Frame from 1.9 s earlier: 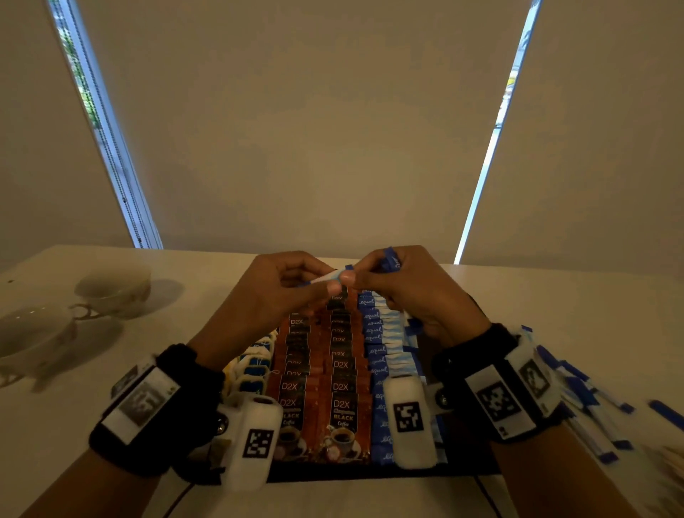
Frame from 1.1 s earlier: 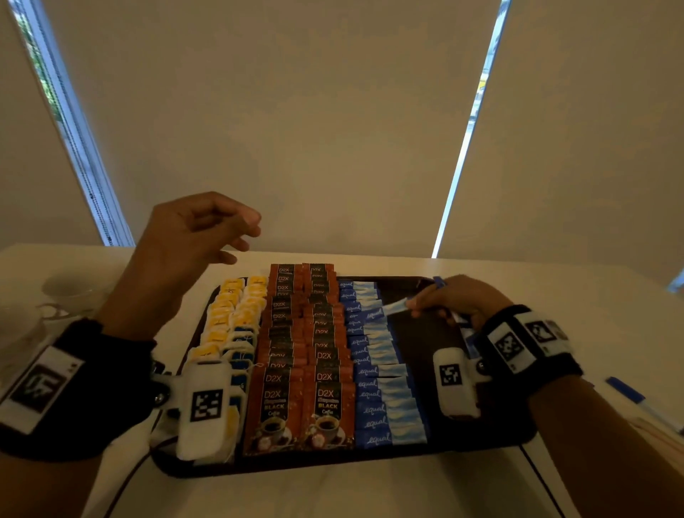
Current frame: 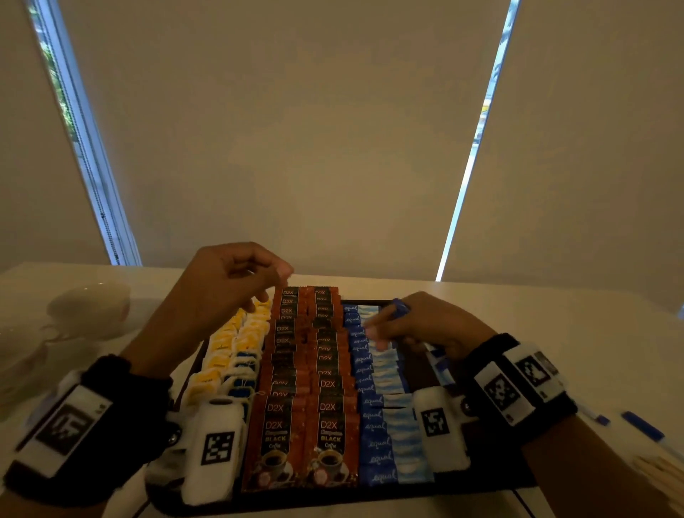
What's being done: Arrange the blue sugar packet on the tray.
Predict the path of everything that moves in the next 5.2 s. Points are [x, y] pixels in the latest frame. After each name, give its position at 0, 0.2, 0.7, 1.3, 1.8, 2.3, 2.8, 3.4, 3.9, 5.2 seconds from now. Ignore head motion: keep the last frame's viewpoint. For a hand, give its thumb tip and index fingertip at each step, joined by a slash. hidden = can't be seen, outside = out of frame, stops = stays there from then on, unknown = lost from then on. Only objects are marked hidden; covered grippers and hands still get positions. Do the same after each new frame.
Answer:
blue sugar packet: [400, 308] [340, 321] [319, 291] [310, 297] [329, 296] [404, 331] [387, 372] [378, 377] hidden hidden
blue sugar packet: hidden hidden [332, 307] [314, 316] [325, 320] [426, 354] [414, 385] [391, 385] [311, 333] [321, 303]
blue sugar packet: [440, 365] [432, 364] [406, 359] [401, 353] [417, 349] [506, 370] [479, 393] [473, 379] [403, 355] [410, 350]
left hand: [286, 265]/[289, 269] [340, 310]/[332, 312] [302, 289]/[295, 299] [320, 294]/[320, 296] [325, 298]/[324, 298] [297, 292]/[300, 294] [304, 299]/[304, 297] [308, 307]/[307, 306] [320, 328]/[316, 335] [299, 301]/[299, 302]
right hand: [368, 330]/[365, 328] [301, 358]/[299, 352] [337, 287]/[327, 309] [332, 292]/[338, 302] [337, 289]/[338, 297] [433, 331]/[433, 335] [408, 365]/[411, 374] [390, 356]/[389, 346] [331, 315]/[333, 303] [336, 304]/[337, 299]

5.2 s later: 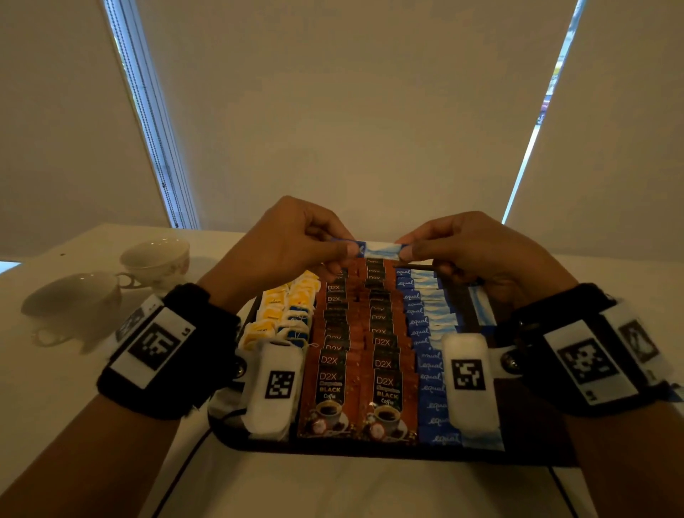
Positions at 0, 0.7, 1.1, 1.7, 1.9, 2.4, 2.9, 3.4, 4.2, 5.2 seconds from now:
blue sugar packet: [379, 251] [405, 256] [452, 373] [447, 373] hidden hidden hidden hidden hidden hidden
blue sugar packet: [481, 304] [534, 303] [518, 314] [494, 330] [486, 335] [421, 271] [397, 248] [408, 241] [435, 330] hidden
left hand: [356, 248]/[356, 249] [377, 242]/[381, 246] [383, 234]/[384, 225] [383, 238]/[381, 226] [406, 263]/[399, 264] [424, 298]/[413, 303] [408, 262]/[391, 269] [377, 226]/[382, 232] [357, 195]/[358, 186] unknown
right hand: [396, 253]/[397, 247] [422, 257]/[425, 256] [475, 373]/[475, 367] [455, 356]/[457, 347] [436, 216]/[404, 249] [455, 171]/[398, 193] [394, 237]/[392, 242] [435, 254]/[429, 246] [457, 327]/[459, 327] unknown

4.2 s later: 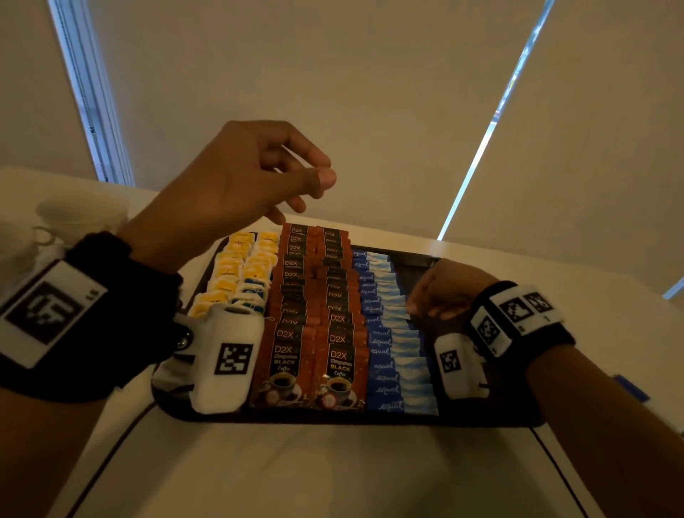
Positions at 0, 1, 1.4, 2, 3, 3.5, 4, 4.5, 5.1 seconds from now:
blue sugar packet: hidden hidden hidden hidden hidden hidden hidden [362, 213] [333, 214]

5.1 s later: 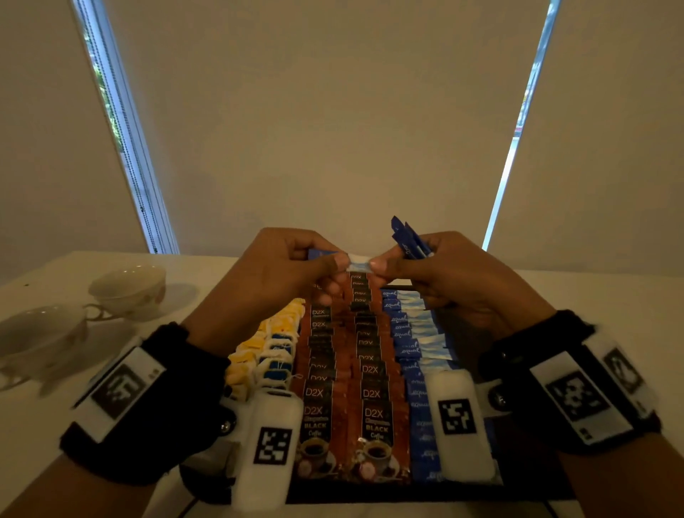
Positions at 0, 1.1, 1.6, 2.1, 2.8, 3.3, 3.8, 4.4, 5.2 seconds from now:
bunch of blue sugar packets: [411, 244] [397, 244] [397, 251] [464, 287] [434, 265] [390, 276] [406, 250] [392, 242] [457, 266]
blue sugar packet: [347, 262] [337, 300] [350, 310] [428, 311] [409, 318] hidden hidden hidden hidden
blue sugar packet: hidden hidden hidden hidden hidden [365, 282] [367, 271] [354, 258] [412, 291]
blue sugar packet: hidden hidden hidden hidden hidden hidden hidden [348, 278] [301, 244]
left hand: [344, 258]/[350, 263] [365, 272]/[370, 269] [366, 297]/[363, 303] [343, 291]/[338, 292] [351, 282]/[348, 280] [350, 275]/[355, 268] [355, 280]/[357, 276] [346, 267]/[350, 272] [295, 229]/[306, 233]
right hand: [369, 265]/[381, 275] [369, 284]/[378, 279] [378, 286]/[388, 283] [454, 315]/[458, 314] [409, 290]/[422, 296] [369, 285]/[363, 298] [374, 273]/[386, 278] [366, 244]/[364, 252] [437, 283]/[443, 285]

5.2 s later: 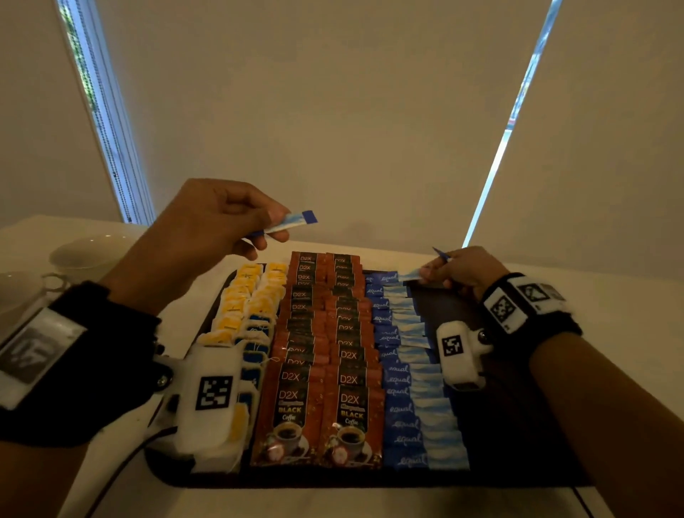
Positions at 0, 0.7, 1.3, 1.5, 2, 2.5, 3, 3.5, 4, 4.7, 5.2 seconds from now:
bunch of blue sugar packets: [441, 255] [436, 254] [374, 237] [380, 237] [434, 221] [439, 236] [456, 280] [445, 292] [369, 298] [350, 260] [415, 341]
blue sugar packet: [284, 223] [285, 234] [334, 254] [319, 247] [356, 244] [369, 244] [400, 306] [396, 319] hidden hidden hidden
left hand: [278, 206]/[289, 211] [276, 218]/[286, 222] [319, 246]/[329, 240] [336, 251]/[336, 247] [323, 248]/[320, 251] [329, 224]/[326, 243] [316, 221]/[314, 220] [322, 235]/[320, 232] [365, 288]/[371, 266] [323, 264]/[325, 264] [333, 258]/[341, 244]
right hand: [420, 271]/[426, 273] [415, 267]/[427, 275] [339, 260]/[356, 271] [344, 257]/[354, 268] [388, 247]/[395, 253] [406, 259]/[401, 270] [430, 306]/[436, 307] [422, 321]/[441, 318] [352, 333]/[348, 325] [373, 256]/[371, 257] [445, 338]/[443, 333]

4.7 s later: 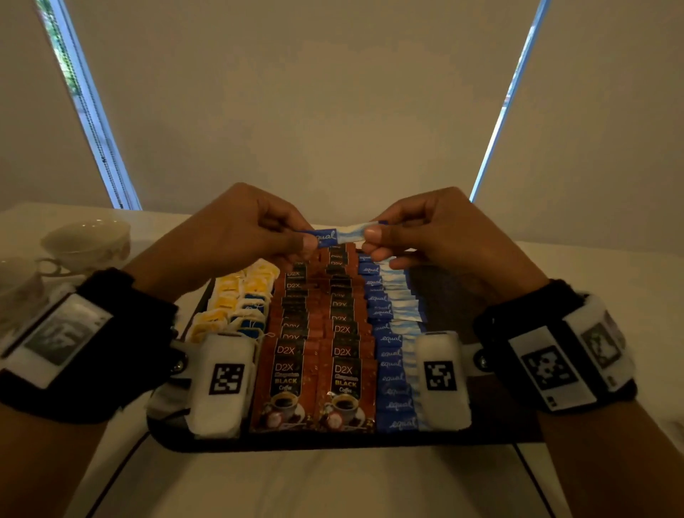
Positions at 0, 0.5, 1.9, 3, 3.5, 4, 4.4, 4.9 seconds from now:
bunch of blue sugar packets: [342, 236] [408, 316] hidden hidden hidden hidden hidden hidden
bunch of blue sugar packets: hidden hidden hidden hidden hidden hidden [397, 232] [413, 218]
blue sugar packet: hidden hidden hidden hidden hidden hidden [390, 272] [345, 234]
left hand: [315, 241]/[318, 241] [324, 233]/[333, 220] unknown
right hand: [365, 231]/[363, 233] [437, 311]/[436, 307] unknown

